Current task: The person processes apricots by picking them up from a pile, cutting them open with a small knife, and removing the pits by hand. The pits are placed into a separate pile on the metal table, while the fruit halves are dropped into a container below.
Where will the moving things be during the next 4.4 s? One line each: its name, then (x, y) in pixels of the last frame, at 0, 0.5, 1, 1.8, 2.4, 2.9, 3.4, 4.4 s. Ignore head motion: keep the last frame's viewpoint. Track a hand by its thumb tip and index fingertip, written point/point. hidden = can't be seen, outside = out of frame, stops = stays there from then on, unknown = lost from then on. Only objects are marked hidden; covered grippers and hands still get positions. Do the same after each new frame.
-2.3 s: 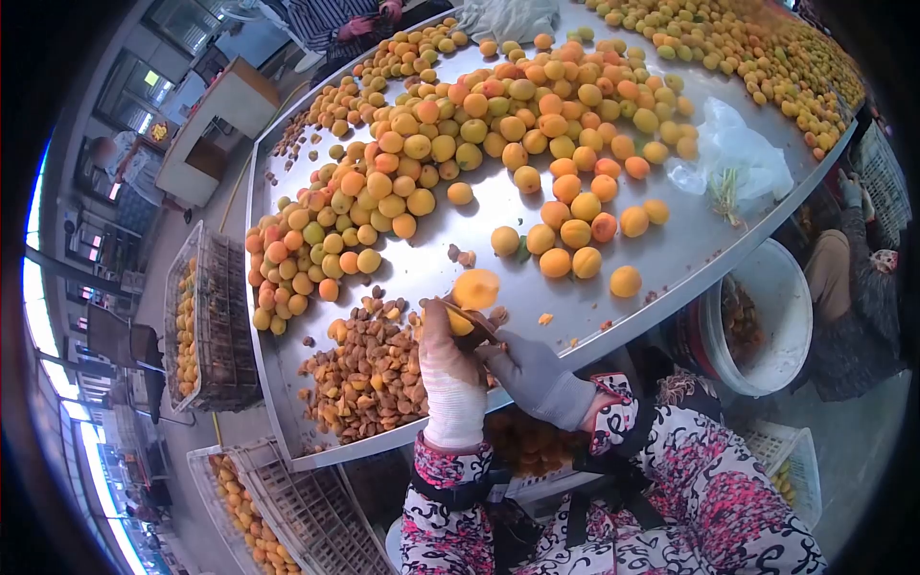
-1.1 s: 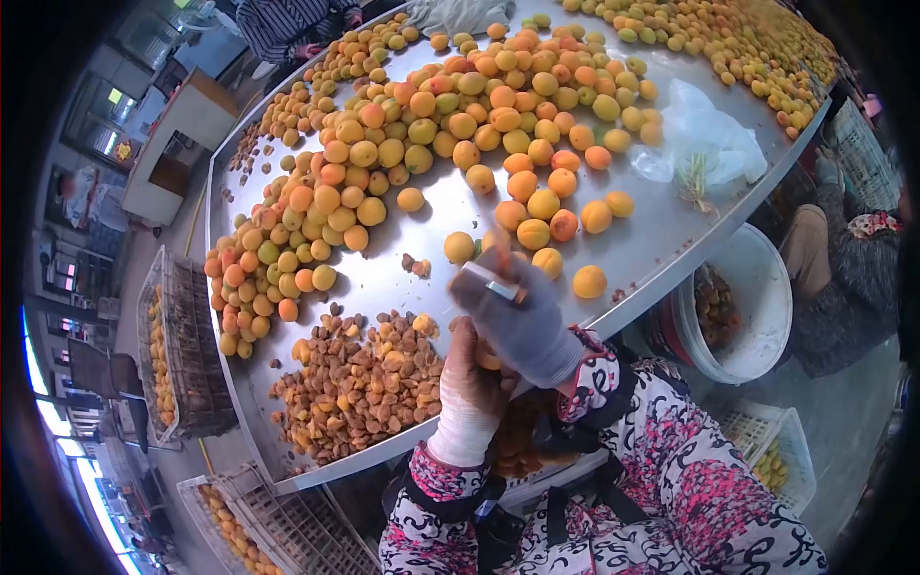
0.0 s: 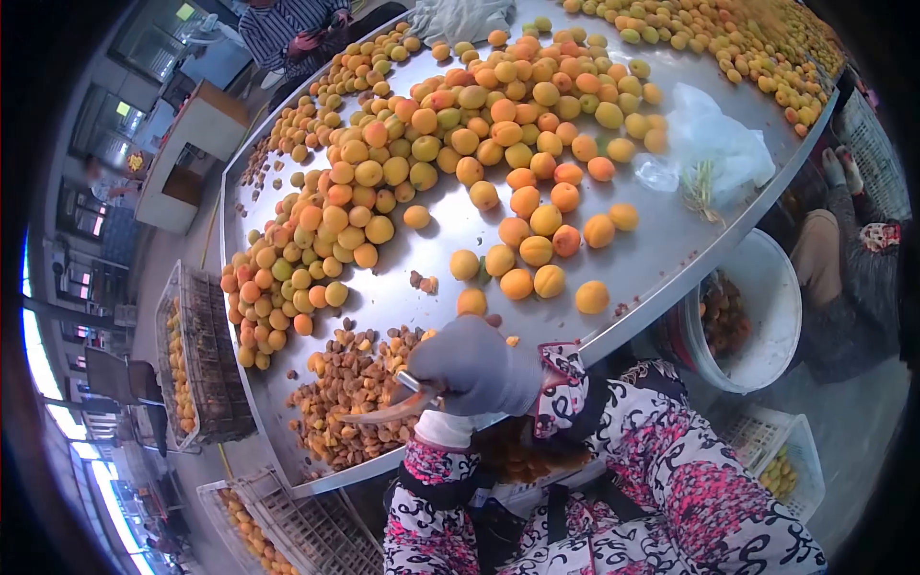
small curved knife: (391, 411) (553, 211) (596, 205) (652, 184) (612, 196) (457, 318) (450, 361) (455, 349)
apricot half: (471, 303) (473, 303) (476, 312) (576, 423) hidden hidden hidden hidden
yellow apricot: (549, 280) (549, 280) (549, 280) (549, 280) (514, 303) (437, 351) (398, 349) (418, 342)
left hand: (497, 355)/(490, 323) (479, 315)/(454, 293) (485, 325)/(464, 302) (557, 419)/(553, 382) (524, 311)/(513, 276) (412, 365)/(435, 315) (387, 370)/(387, 319) (428, 355)/(422, 316)
right hand: (426, 391)/(422, 377) (524, 245)/(536, 251) (571, 237)/(573, 240) (624, 203)/(618, 206) (595, 227)/(587, 240) (480, 354)/(480, 348) (464, 388)/(475, 376) (455, 373)/(458, 358)

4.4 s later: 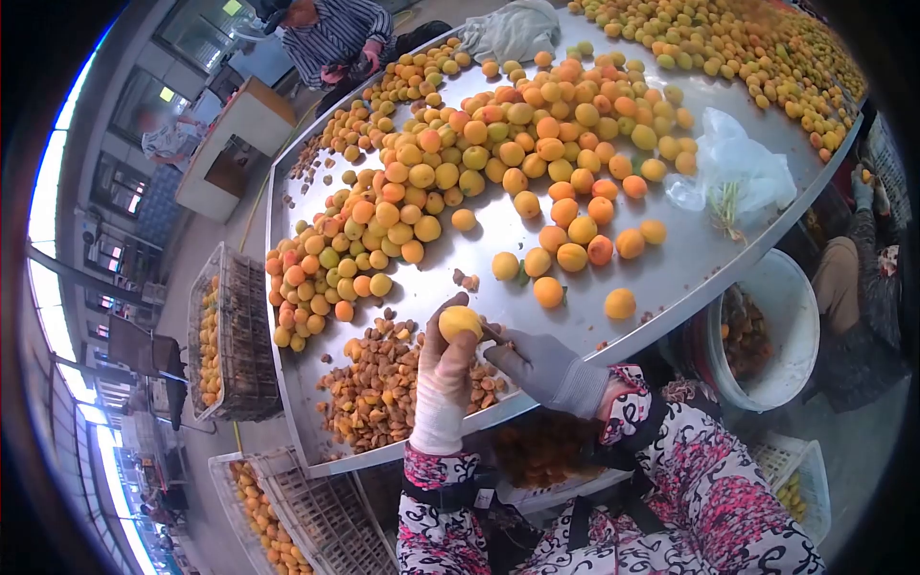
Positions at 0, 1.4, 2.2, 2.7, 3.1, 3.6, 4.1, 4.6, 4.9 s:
small curved knife: (493, 335) (487, 350) (516, 267) (499, 284) (504, 275) (499, 298) (483, 332) stops
yellow apricot: (460, 325) (473, 336) (516, 341) (497, 334) (482, 329) (464, 323) (451, 324) stops
left hand: (469, 334)/(465, 303) (447, 323)/(474, 324) (541, 349)/(511, 312) (500, 323)/(507, 310) (496, 319)/(515, 316) (428, 316)/(467, 301) (426, 326)/(458, 318) (439, 325)/(450, 310) (441, 324)/(440, 308)
right hand: (492, 355)/(494, 344) (479, 368)/(491, 358) (503, 296)/(502, 309) (500, 296)/(514, 303) (500, 292)/(513, 295) (505, 323)/(520, 319) (499, 358)/(513, 351) (503, 352)/(518, 346) (503, 355)/(522, 350)

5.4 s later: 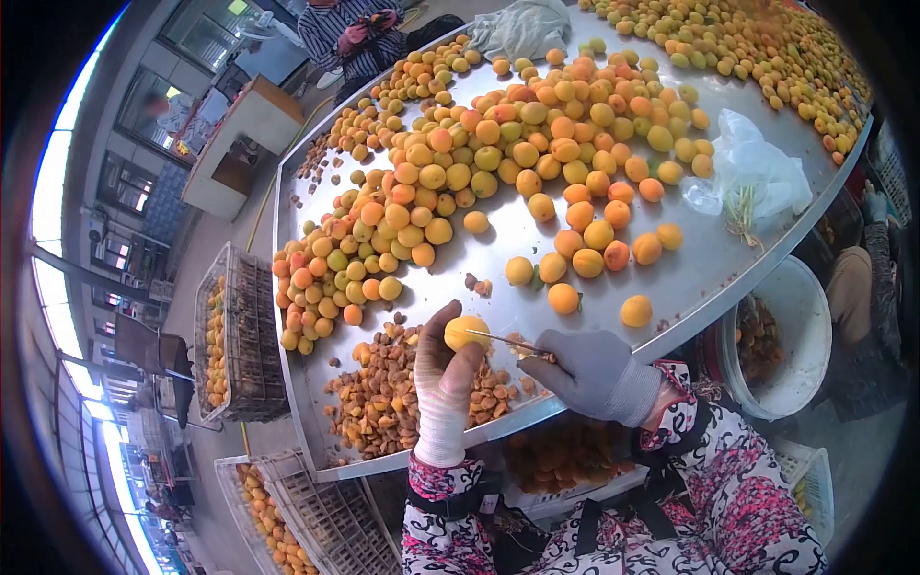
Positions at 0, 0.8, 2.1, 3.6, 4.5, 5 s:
small curved knife: (512, 344) (513, 351) (510, 346) (507, 344) (531, 323) (532, 319)
yellow apricot: (466, 335) (482, 340) (481, 338) (499, 342) (523, 368) (519, 370)
left hand: (472, 345)/(452, 311) (460, 339)/(489, 321) (456, 335)/(488, 321) (501, 342)/(489, 320) (535, 379)/(517, 338) (527, 379)/(512, 343)
right hand: (529, 366)/(545, 356) (516, 377)/(530, 360) (514, 368)/(520, 355) (515, 370)/(519, 366) (525, 365)/(521, 352) (529, 363)/(517, 347)

